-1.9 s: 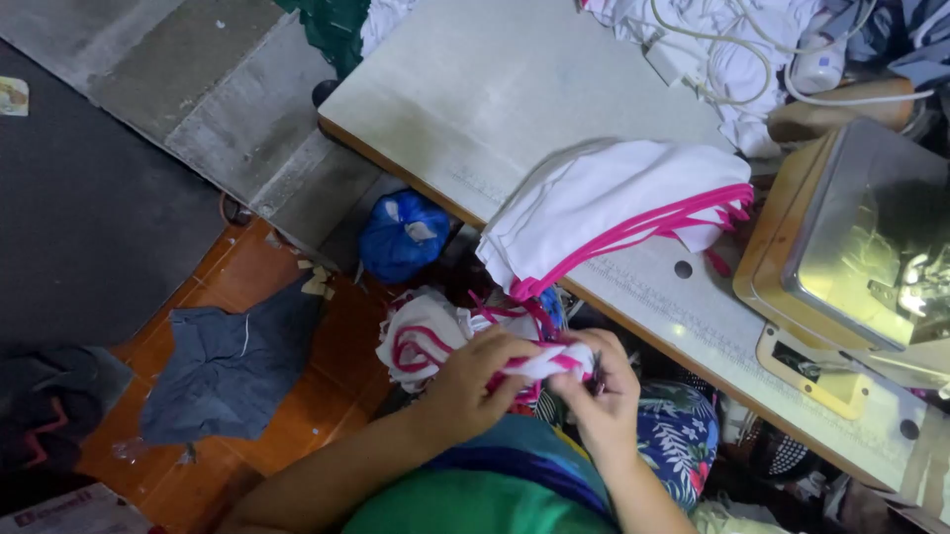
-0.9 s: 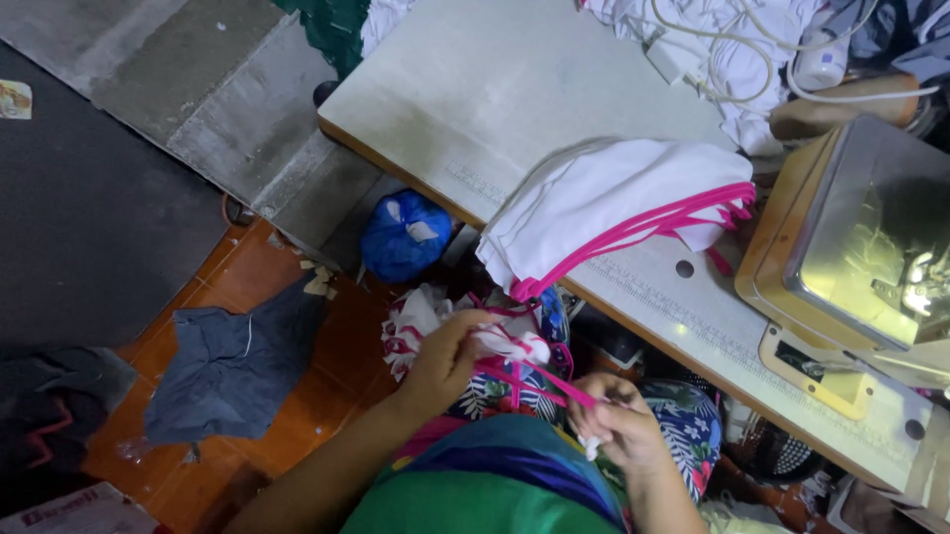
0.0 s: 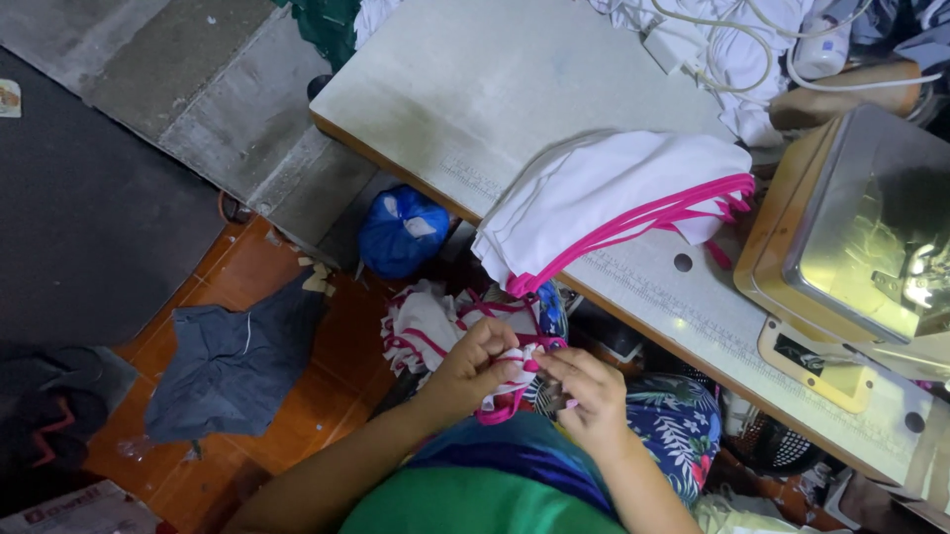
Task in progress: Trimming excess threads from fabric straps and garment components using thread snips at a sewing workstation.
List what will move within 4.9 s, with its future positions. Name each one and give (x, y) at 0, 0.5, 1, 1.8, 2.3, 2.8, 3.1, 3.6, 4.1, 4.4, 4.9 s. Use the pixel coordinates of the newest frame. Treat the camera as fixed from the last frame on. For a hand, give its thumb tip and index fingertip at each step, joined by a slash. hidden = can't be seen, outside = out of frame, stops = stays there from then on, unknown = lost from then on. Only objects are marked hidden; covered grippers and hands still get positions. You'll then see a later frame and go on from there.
black-bladed thread snips: hidden (567, 365) (610, 356) (695, 392) (818, 397) (893, 451) (861, 436) hidden hidden hidden (713, 344)
chain of white pink-trimmed fabric pieces: (515, 371) (519, 386) (539, 374) (540, 372) (509, 330) (479, 320) (464, 323) (522, 350) (493, 352) (528, 362) (552, 355)
left hand: (519, 369)/(513, 351) (517, 375)/(516, 376) (520, 411)/(517, 416) (495, 366)/(511, 356) (408, 307)/(432, 299) (375, 276)/(406, 274) (374, 308)/(386, 301) (498, 359)/(516, 317) (473, 363)/(484, 336) (514, 377)/(526, 345) (465, 351)/(472, 345)
right hand: (556, 393)/(536, 359) (540, 377)/(537, 381) (568, 356)/(569, 349) (671, 414)/(650, 415) (802, 396)/(794, 392) (885, 438)/(889, 425) (829, 421)/(800, 429) unknown

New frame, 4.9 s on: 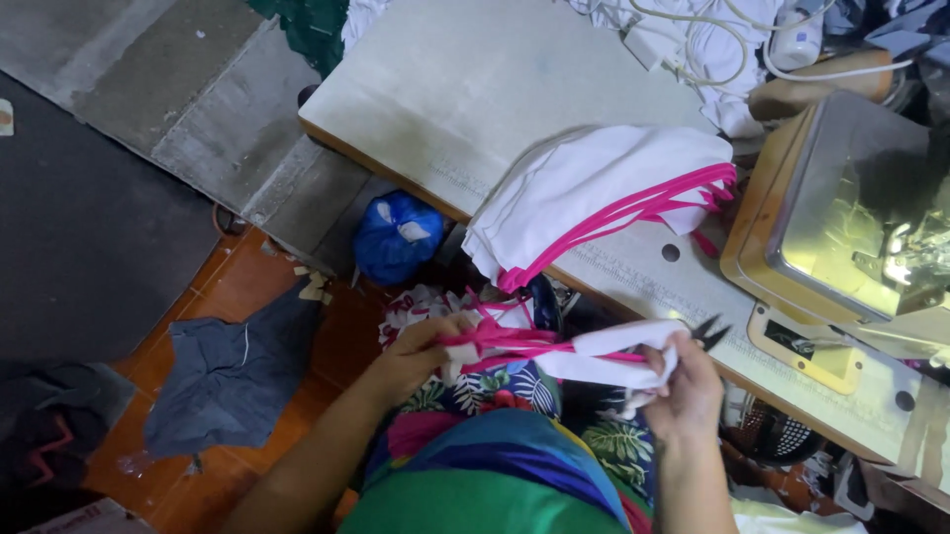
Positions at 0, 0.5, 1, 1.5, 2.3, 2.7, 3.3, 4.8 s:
black-bladed thread snips: (704, 335) (835, 392) (859, 405) (818, 410) (871, 346) (897, 315) (836, 276) (830, 308)
chain of white pink-trimmed fabric pieces: (546, 353) (570, 349) (473, 321) (475, 320) (482, 348) (533, 323) (588, 327) (524, 298)
left hand: (460, 352)/(467, 346) (389, 304)/(398, 289) (156, 283)/(153, 248) (198, 311)/(234, 330) (312, 336)/(304, 334) (303, 303)/(300, 312) (587, 394)/(598, 363) (353, 335)/(372, 325)
right hand: (671, 334)/(657, 345) (811, 385)/(788, 373) (822, 401)/(799, 403) (762, 429)/(733, 415) (563, 335)/(567, 326) (853, 334)/(832, 307) (752, 289)/(749, 194) (761, 335)/(730, 304)

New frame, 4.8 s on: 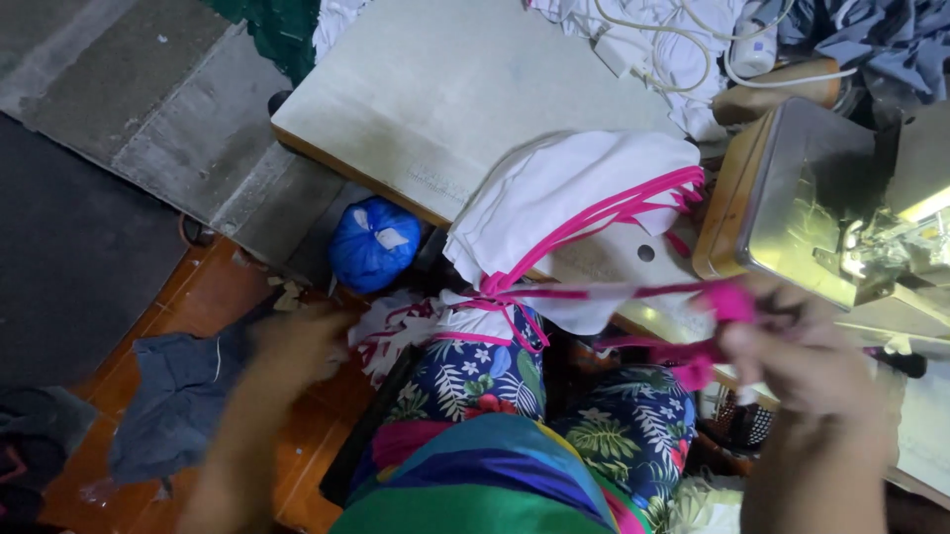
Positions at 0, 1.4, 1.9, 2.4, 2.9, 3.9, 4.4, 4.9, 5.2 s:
black-bladed thread snips: (794, 311) hidden hidden hidden hidden (498, 302) (493, 300) hidden hidden
chain of white pink-trimmed fabric pieces: (505, 309) (555, 383) (564, 364) (567, 366) (416, 329) (357, 301) (359, 300) (363, 300) (413, 305)
white fabric panel with pink trim: hidden hidden hidden hidden (671, 350) (558, 206) (565, 204) (568, 194) hidden
white fabric panel with pink trim: hidden hidden hidden hidden hidden hidden hidden (448, 327) (584, 145)
left hand: (331, 350)/(350, 339) (569, 379)/(614, 368) (563, 368)/(613, 339) (550, 376)/(611, 340) (408, 337)/(421, 330) (463, 310)/(472, 320) (458, 316)/(464, 333) (444, 303)/(461, 337) (397, 313)/(416, 329)
right hand: (732, 339)/(702, 310) (676, 341)/(670, 321) (601, 375)/(580, 391) (606, 371)/(588, 399) (944, 378)/(925, 341) (502, 306)/(489, 325) (497, 309)/(491, 333) (505, 289)/(485, 293) (791, 45)/(768, 65)

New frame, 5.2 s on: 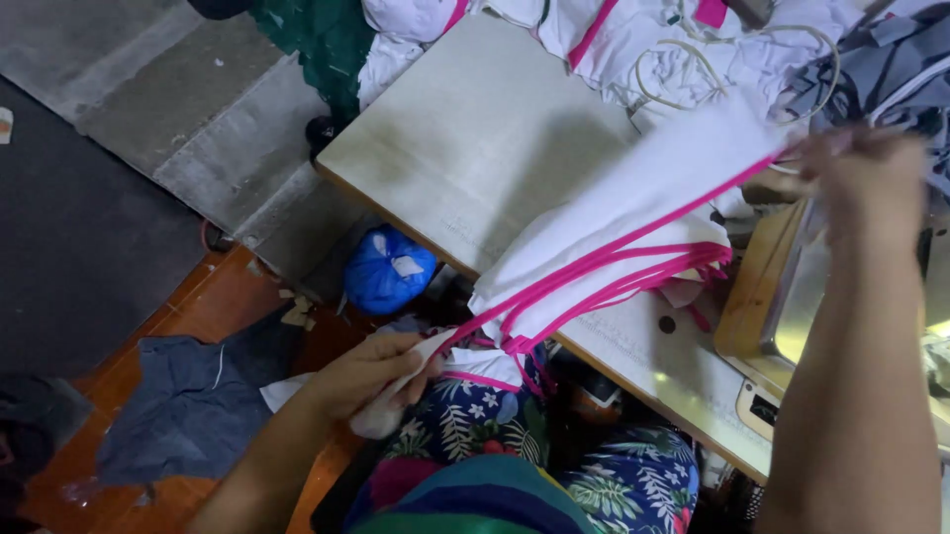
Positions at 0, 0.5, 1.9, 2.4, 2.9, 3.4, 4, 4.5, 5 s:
black-bladed thread snips: hidden hidden hidden hidden (508, 350) hidden hidden (513, 346) (526, 378)
chain of white pink-trimmed fabric pieces: (445, 359) (383, 352) (396, 359) (396, 359) (389, 358) (396, 359) (396, 359) (399, 352) (403, 353)
white fabric panel with pink trim: (623, 215) (595, 254) hidden hidden hidden hidden hidden hidden hidden
white fabric panel with pink trim: hidden hidden (585, 216) (597, 254) (599, 257) hidden hidden hidden hidden
white fabric panel with pink trim: hidden hidden hidden hidden hidden (604, 274) (587, 251) stops
left hand: (423, 358)/(438, 375) (470, 373)/(484, 372) (380, 272)/(393, 282) (483, 364)/(496, 370) (479, 369)/(482, 387) (364, 345)/(377, 342) (481, 370)/(482, 386) (479, 366)/(485, 385) (469, 395)/(476, 407)
right hand: (831, 141)/(807, 156) (555, 359)/(537, 369) (783, 130)/(786, 151) (660, 280)/(668, 316) (515, 354)/(512, 383) (902, 168)/(897, 199) (711, 279)/(710, 308) (520, 345)/(517, 379) (876, 335)/(861, 344)

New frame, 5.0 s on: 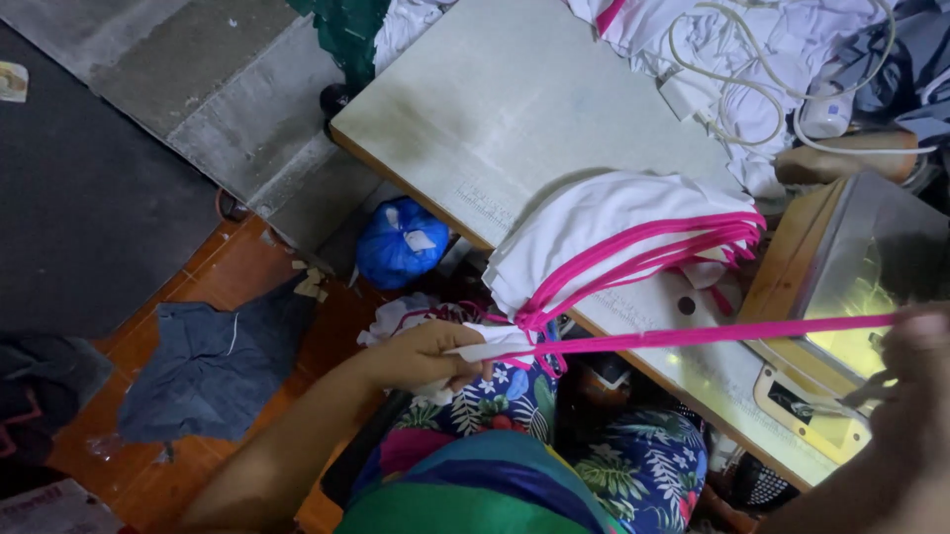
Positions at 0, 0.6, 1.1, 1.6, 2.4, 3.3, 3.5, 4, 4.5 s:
black-bladed thread snips: (539, 356) (553, 395) (546, 390) (555, 381) hidden (531, 333) (532, 323) (529, 328) (527, 333)
white fabric panel with pink trim: hidden hidden hidden hidden (624, 275) (615, 226) (615, 226) hidden hidden
white fabric panel with pink trim: hidden hidden hidden hidden hidden hidden hidden (598, 187) (601, 225)
left hand: (481, 369)/(487, 382) (530, 368)/(528, 385) (522, 352)/(526, 368) (520, 368)/(528, 386) (339, 342)/(369, 335) (486, 357)/(467, 377) (485, 364)/(490, 377) (453, 313)/(503, 372) (487, 335)/(491, 349)
right hand: (911, 324)/(892, 334) (569, 397)/(542, 409) (548, 383)/(529, 404) (561, 368)/(554, 400) outside (529, 321)/(515, 347) (538, 322)/(535, 355) (805, 91)/(797, 95) (546, 335)/(529, 349)

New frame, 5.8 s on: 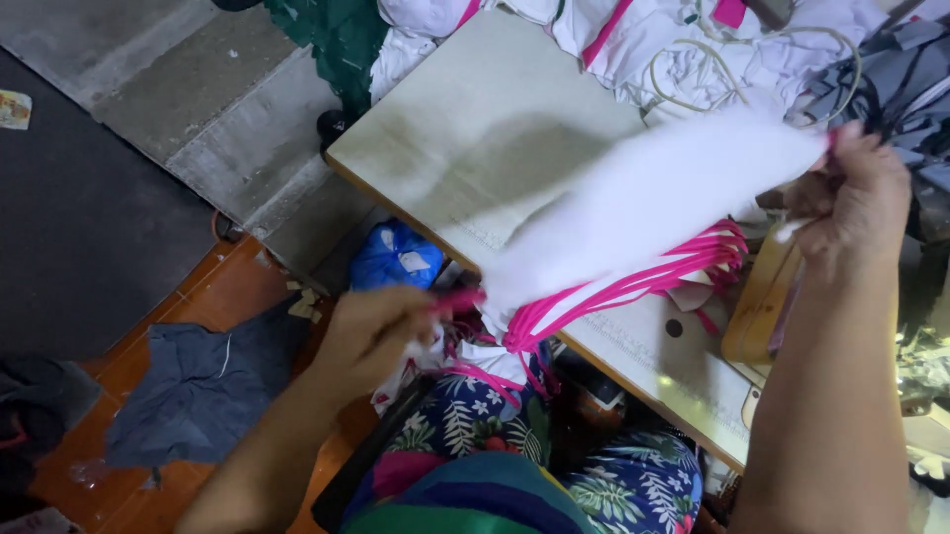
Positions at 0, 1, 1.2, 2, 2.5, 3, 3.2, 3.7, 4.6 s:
chain of white pink-trimmed fabric pieces: (430, 356) (411, 353) (410, 351) (387, 359) (389, 368) (382, 374) (382, 374) (382, 374) (386, 366)
white fabric panel with pink trim: (646, 200) (605, 251) (606, 249) hidden hidden hidden hidden hidden hidden
white fabric panel with pink trim: hidden hidden hidden (640, 219) (602, 252) (605, 244) hidden hidden hidden
white fabric panel with pink trim: hidden hidden hidden hidden hidden (628, 352) (700, 251) (613, 218) (599, 247)
left hand: (426, 312)/(444, 315) (496, 361)/(499, 387) (497, 363)/(505, 382) (478, 331)/(483, 311) (485, 361)/(483, 346) (452, 388)/(466, 374) (376, 318)/(390, 309) (441, 347)/(444, 355) (490, 353)/(490, 377)
right hand: (841, 124)/(834, 153) (524, 342)/(515, 379) (521, 350)/(517, 366) (853, 188)/(830, 178) (516, 347)/(507, 376) (861, 330)/(866, 331) (907, 243)/(919, 184) (790, 174)/(802, 181) (524, 350)/(516, 352)

